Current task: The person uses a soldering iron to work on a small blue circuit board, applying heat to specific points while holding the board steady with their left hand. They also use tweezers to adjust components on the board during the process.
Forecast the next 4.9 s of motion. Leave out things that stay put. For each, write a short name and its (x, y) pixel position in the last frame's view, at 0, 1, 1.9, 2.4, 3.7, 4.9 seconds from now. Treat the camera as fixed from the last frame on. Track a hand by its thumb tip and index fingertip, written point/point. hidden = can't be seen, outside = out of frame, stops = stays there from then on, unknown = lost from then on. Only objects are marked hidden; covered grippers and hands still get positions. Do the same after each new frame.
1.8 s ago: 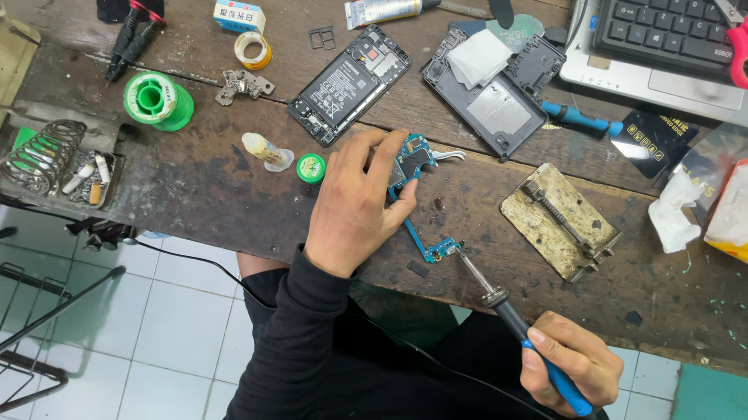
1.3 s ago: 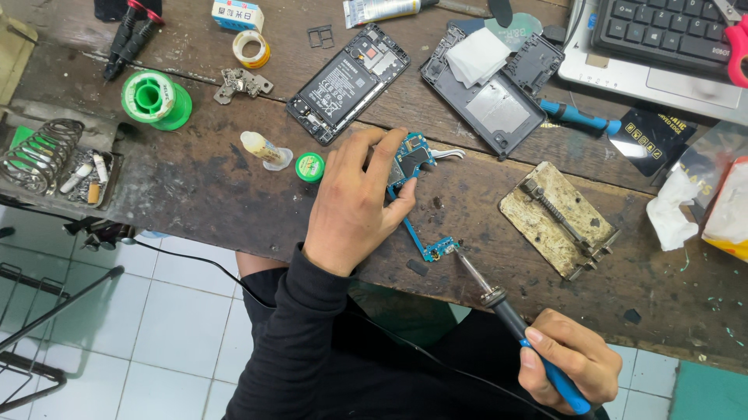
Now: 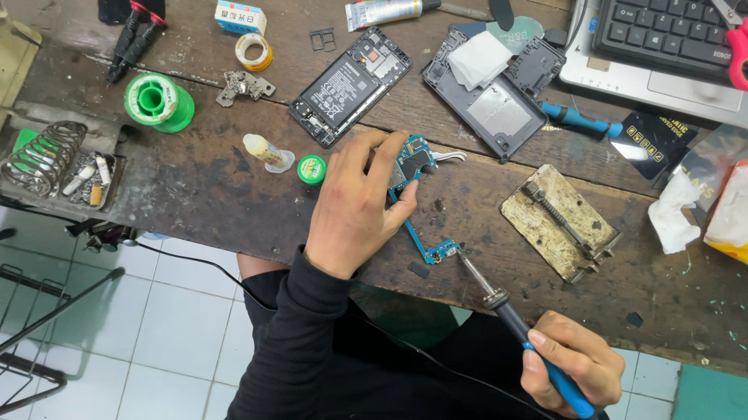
blue and black soldering iron: (526, 339) (545, 335) (530, 332) (531, 326) (506, 297) (502, 299)
small blue circuit board: (404, 174) (387, 167) (360, 260) (376, 265) stops
left hand: (408, 180)/(404, 135) (400, 175)/(382, 128) (395, 288)/(374, 269) (409, 302)/(402, 279) (400, 287)/(397, 258) (402, 289)/(395, 259)
right hand: (529, 349)/(531, 334) (556, 346)/(557, 332) (535, 349)/(537, 327) (526, 338)/(547, 325) (506, 303)/(511, 291) (500, 304)/(503, 293)

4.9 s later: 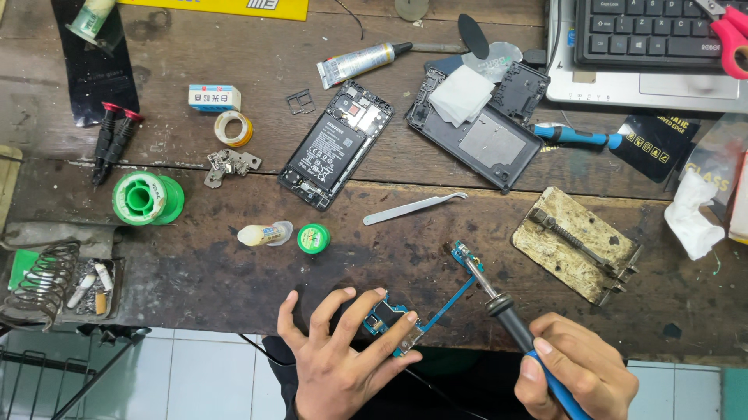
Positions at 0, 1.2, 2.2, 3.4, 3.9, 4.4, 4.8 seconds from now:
blue and black soldering iron: (529, 349) (529, 348) (540, 351) (537, 348) (630, 292) (601, 300) (598, 299)
left hand: (424, 351)/(411, 317) (424, 352)/(411, 316) (424, 351)/(411, 315) (424, 351)/(411, 315) (410, 343)/(409, 316) stops
right hand: (529, 355)/(530, 343) (529, 353)/(530, 343) (542, 358)/(543, 348) (537, 356)/(539, 345) (647, 307)/(630, 284) (617, 304)/(608, 282) (609, 304)/(601, 280)

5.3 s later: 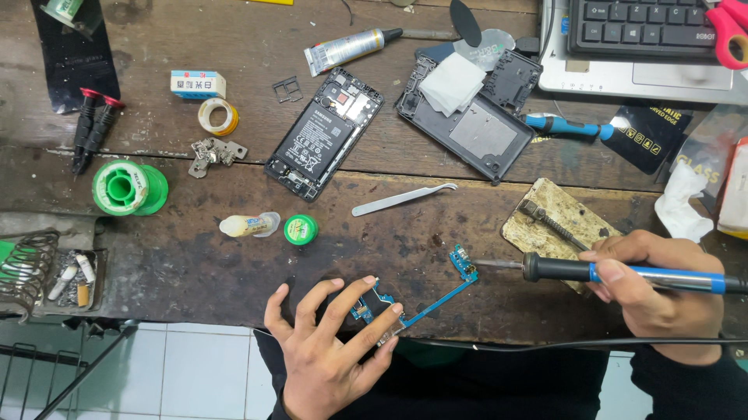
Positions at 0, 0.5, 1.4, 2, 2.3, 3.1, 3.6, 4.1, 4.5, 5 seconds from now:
blue and black soldering iron: (587, 272) (592, 276) (585, 262) (585, 247) (586, 246) (584, 246) (586, 266) (585, 272) stops
right hand: (598, 257)/(592, 272) (606, 279)/(590, 259) (597, 260)/(577, 248) (603, 235)/(581, 241) (603, 231)/(581, 239) (599, 234)/(580, 239) (600, 257)/(585, 252) (600, 265)/(583, 255) stops

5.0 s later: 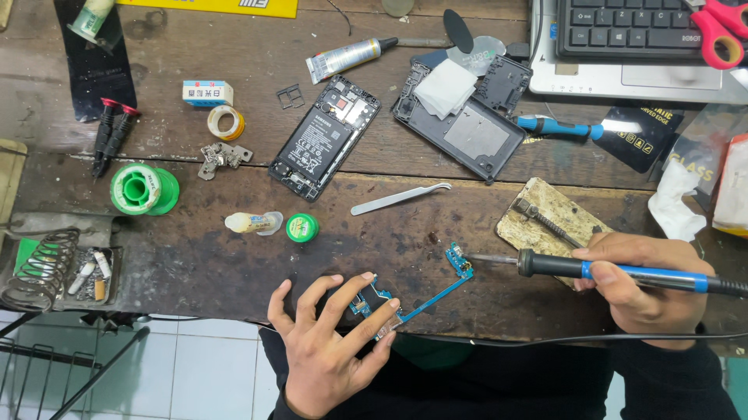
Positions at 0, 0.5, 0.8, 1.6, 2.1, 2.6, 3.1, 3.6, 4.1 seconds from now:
right hand: (594, 262)/(579, 253) (592, 265)/(576, 253) (592, 264)/(579, 249) (594, 266)/(569, 249) stops

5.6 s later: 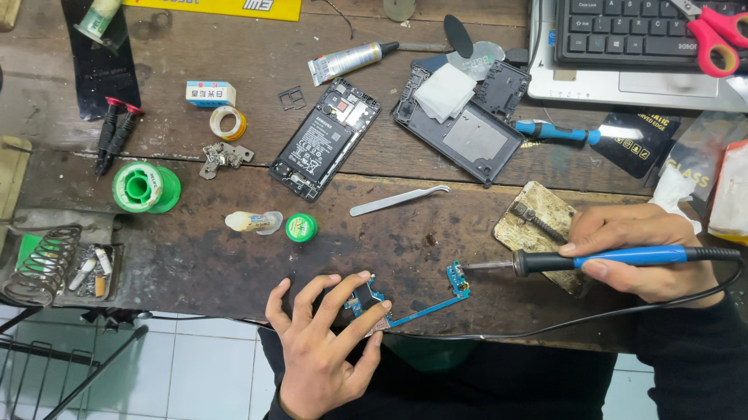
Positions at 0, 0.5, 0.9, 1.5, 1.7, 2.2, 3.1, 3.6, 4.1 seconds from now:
blue and black soldering iron: (573, 261) (573, 262) (572, 262) (570, 261) (571, 261) (590, 254) (589, 257) (584, 256) (581, 256)
small blue circuit board: (370, 304) (369, 305) (370, 304) (369, 304) (368, 304) (366, 308) (362, 253) stops
left hand: (378, 327)/(387, 307) (378, 327)/(387, 307) (378, 327)/(387, 306) (378, 327)/(387, 306) (377, 328)/(387, 306) (374, 328)/(382, 300) (361, 265)/(391, 240) stops
right hand: (584, 266)/(562, 254) (583, 266)/(564, 252) (583, 267)/(561, 255) (580, 265)/(560, 252) (582, 265)/(563, 252) (603, 259)/(582, 241) (602, 261)/(584, 248) (597, 257)/(580, 248) (592, 257)/(575, 246)

